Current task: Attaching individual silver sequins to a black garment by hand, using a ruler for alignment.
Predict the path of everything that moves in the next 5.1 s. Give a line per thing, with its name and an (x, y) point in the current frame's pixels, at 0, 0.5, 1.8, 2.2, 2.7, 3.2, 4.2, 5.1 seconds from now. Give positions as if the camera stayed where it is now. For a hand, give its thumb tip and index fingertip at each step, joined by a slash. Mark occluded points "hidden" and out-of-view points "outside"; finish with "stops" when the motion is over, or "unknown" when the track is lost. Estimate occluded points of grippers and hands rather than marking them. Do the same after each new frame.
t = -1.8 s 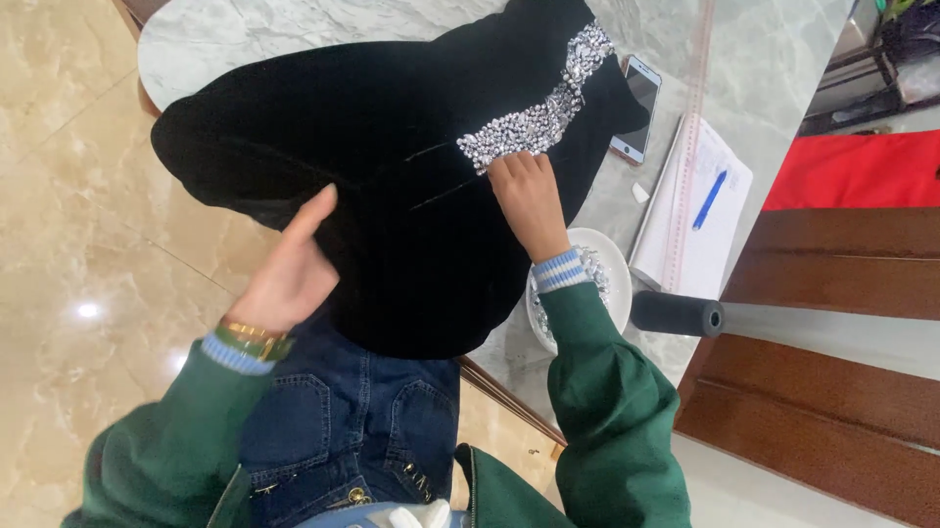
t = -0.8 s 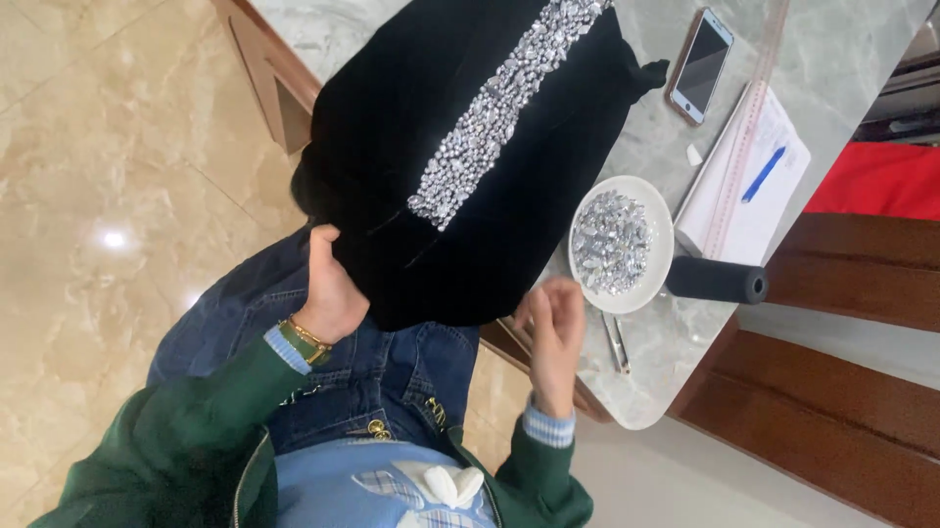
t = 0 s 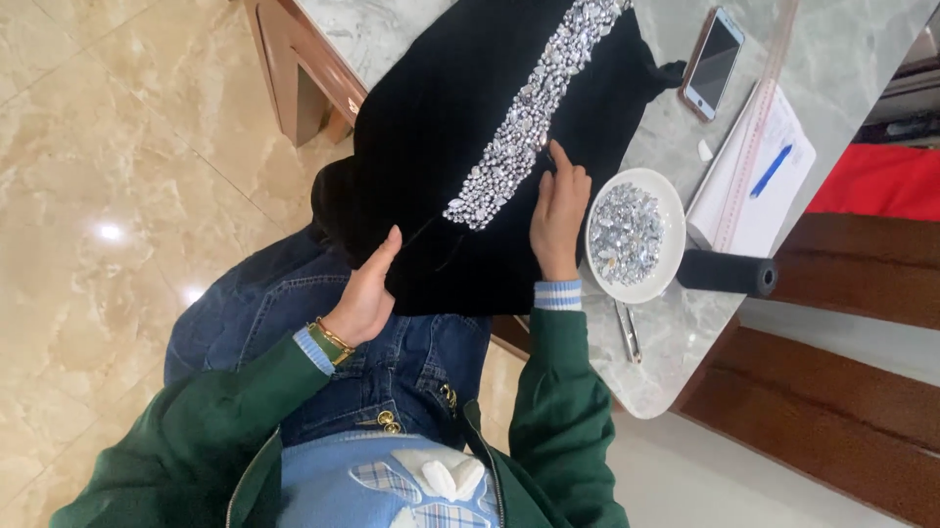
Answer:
black velvet garment with silver sequin band: (492, 158) (484, 176) (486, 171) stops
thin sewing needle with thread: hidden hidden hidden (613, 298) (628, 265) (587, 275) (591, 252) (583, 273)
left hand: (391, 240)/(409, 240) (373, 226)/(421, 228) (403, 218)/(416, 219) (425, 239)/(425, 225) (417, 233)/(434, 229) (404, 236)/(417, 233) (428, 232)/(435, 233) (424, 224)/(433, 230)
right hand: (554, 173)/(554, 142) (500, 233)/(506, 240) (545, 333)/(535, 338) (614, 304)/(615, 301) (630, 272)/(633, 265) (586, 282)/(589, 284) (594, 255)/(597, 252) (584, 275)/(590, 269)

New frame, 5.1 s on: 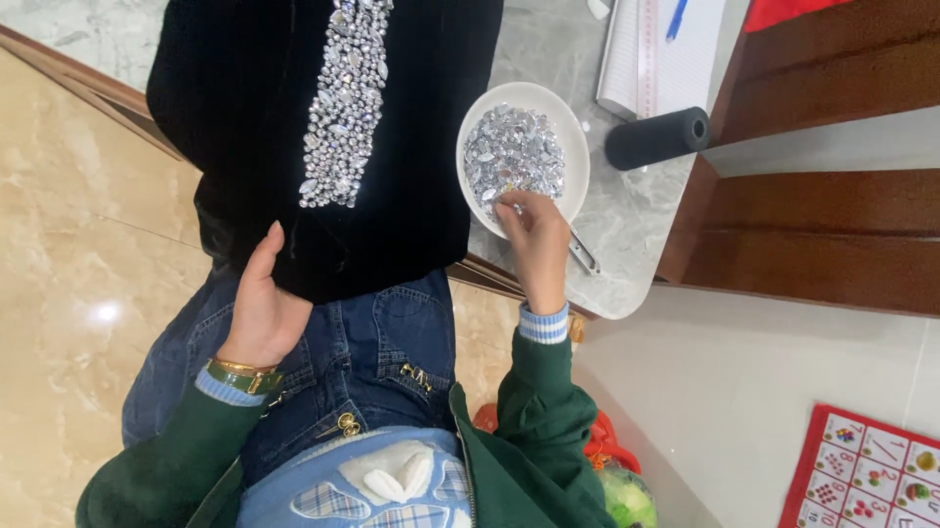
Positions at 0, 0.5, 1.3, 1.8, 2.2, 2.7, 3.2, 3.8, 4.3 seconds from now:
black velvet garment with silver sequin band: (335, 129) (330, 131) (307, 151) (327, 126) (328, 117) (321, 126) (325, 127) (330, 128) (338, 131)
thin sewing needle with thread: (495, 199) (495, 197) (492, 201) (324, 242) (306, 224) (322, 224) (301, 228) stops
small silver sequin: hidden (492, 196) hidden hidden hidden hidden (298, 228) (297, 227) hidden
left hand: (280, 217)/(298, 219) (280, 224)/(292, 225) (152, 231)/(258, 200) (284, 226)/(301, 221) (297, 225)/(318, 224) (288, 218)/(309, 220) (289, 227)/(316, 223) (292, 222)/(320, 225) (299, 231)/(319, 226)
right hand: (496, 202)/(501, 192) (500, 207)/(493, 195) (499, 204)/(497, 204) (325, 241)/(327, 235) (308, 227)/(312, 225) (335, 231)/(332, 221) (318, 229)/(312, 230) (308, 230)/(305, 230) (312, 229)/(313, 232)

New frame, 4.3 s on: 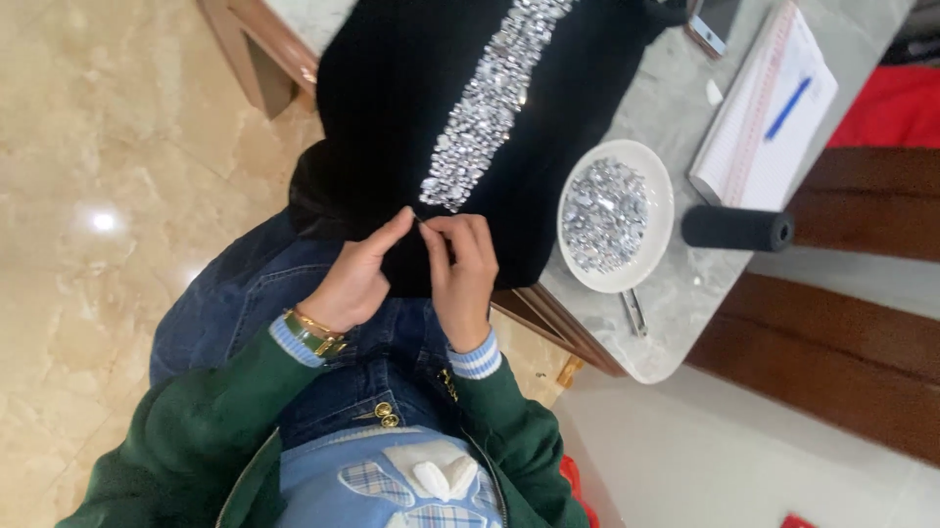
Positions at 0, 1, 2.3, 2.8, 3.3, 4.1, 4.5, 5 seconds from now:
thin sewing needle with thread: (417, 219) (417, 219) (415, 217) hidden hidden hidden (453, 368) (443, 364)
left hand: (404, 219)/(414, 218) (418, 212)/(421, 213) (408, 212)/(406, 201) (413, 216)/(391, 264) (413, 222)/(401, 204) (410, 213)/(398, 196) (409, 220)/(410, 206) (410, 219)/(414, 220)
right hand: (426, 223)/(427, 226) (425, 222)/(420, 210) (428, 216)/(425, 219) (824, 391)/(829, 411) (458, 251)/(469, 229) (432, 317)/(436, 322) (456, 364)/(459, 368) (446, 364)/(448, 370)

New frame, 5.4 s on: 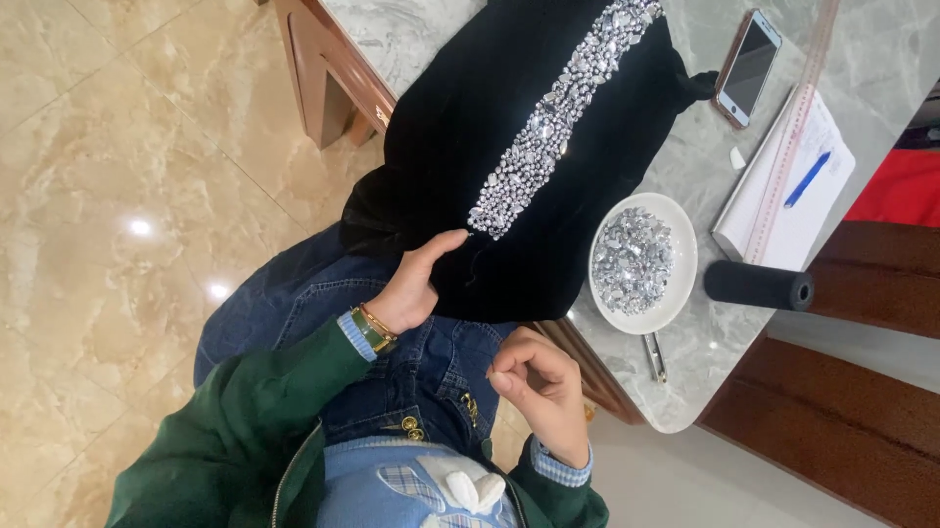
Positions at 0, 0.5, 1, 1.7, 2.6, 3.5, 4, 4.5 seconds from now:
thin sewing needle with thread: (489, 373) (487, 372) (481, 309) (475, 239) (470, 236) (470, 237) (480, 238) (467, 221)
left hand: (458, 238)/(468, 232) (462, 237)/(463, 224) (447, 238)/(451, 229) (443, 237)/(444, 232) stops
right hand: (492, 371)/(491, 376) (491, 374)/(492, 379) (536, 311)/(531, 313) (494, 244)/(492, 244) (476, 241)/(479, 235) (474, 244)/(479, 233) (494, 235)/(493, 237) (477, 220)/(476, 222)

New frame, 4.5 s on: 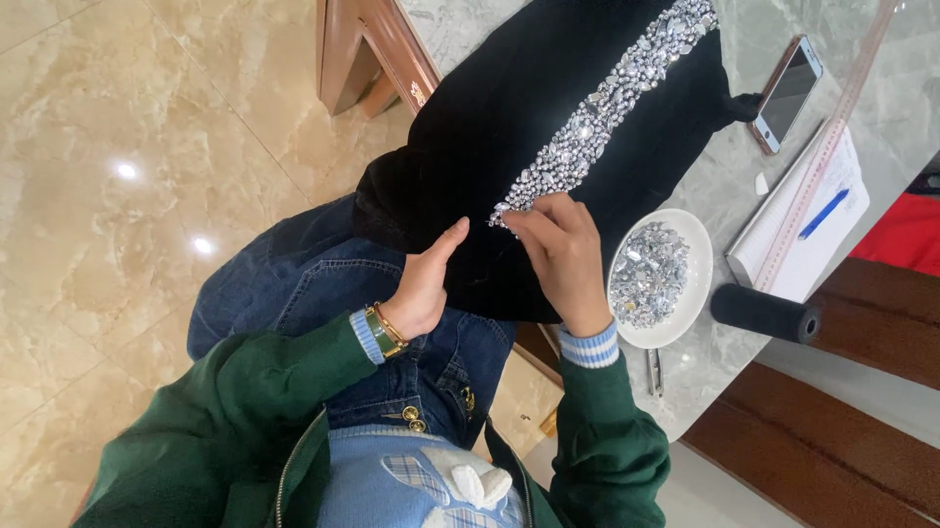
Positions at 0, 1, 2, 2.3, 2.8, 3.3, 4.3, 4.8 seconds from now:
left hand: (467, 226)/(465, 222) (470, 225)/(465, 222) (468, 216)/(459, 212) (469, 214)/(460, 212) (469, 217)/(463, 213) (473, 213)/(465, 214) (498, 227)/(487, 215) (495, 233)/(486, 217)
right hand: (510, 219)/(508, 221) (522, 218)/(515, 216) (514, 206)/(514, 209) (511, 207)/(513, 209) (510, 205)/(515, 209) (502, 202)/(508, 212) (505, 198)/(514, 207) (506, 196)/(515, 207)

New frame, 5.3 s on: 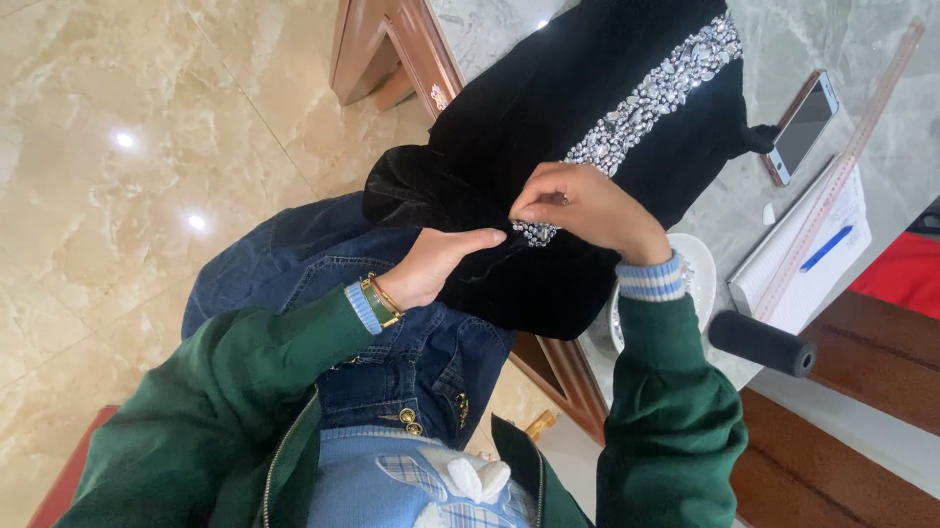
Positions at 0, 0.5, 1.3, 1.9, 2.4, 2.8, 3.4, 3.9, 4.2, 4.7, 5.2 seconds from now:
thin sewing needle with thread: (511, 221) (513, 204) hidden hidden hidden (532, 305) (575, 322) (511, 249) (508, 242) (508, 240) (518, 254)
left hand: (504, 241)/(495, 226) (501, 245)/(493, 226) (490, 243)/(484, 233) (483, 245)/(492, 238) (499, 246)/(486, 232) (502, 246)/(488, 233) (490, 246)/(481, 229) (514, 229)/(499, 228) stops
right hand: (513, 217)/(515, 221) (523, 210)/(511, 203) (499, 332)/(497, 334) (665, 478)/(664, 481) (511, 277)/(525, 264) (530, 303)/(533, 302) (577, 333)/(580, 323) (515, 261)/(515, 251) (512, 254)/(513, 245) (511, 251)/(512, 243) (527, 254)/(525, 251)

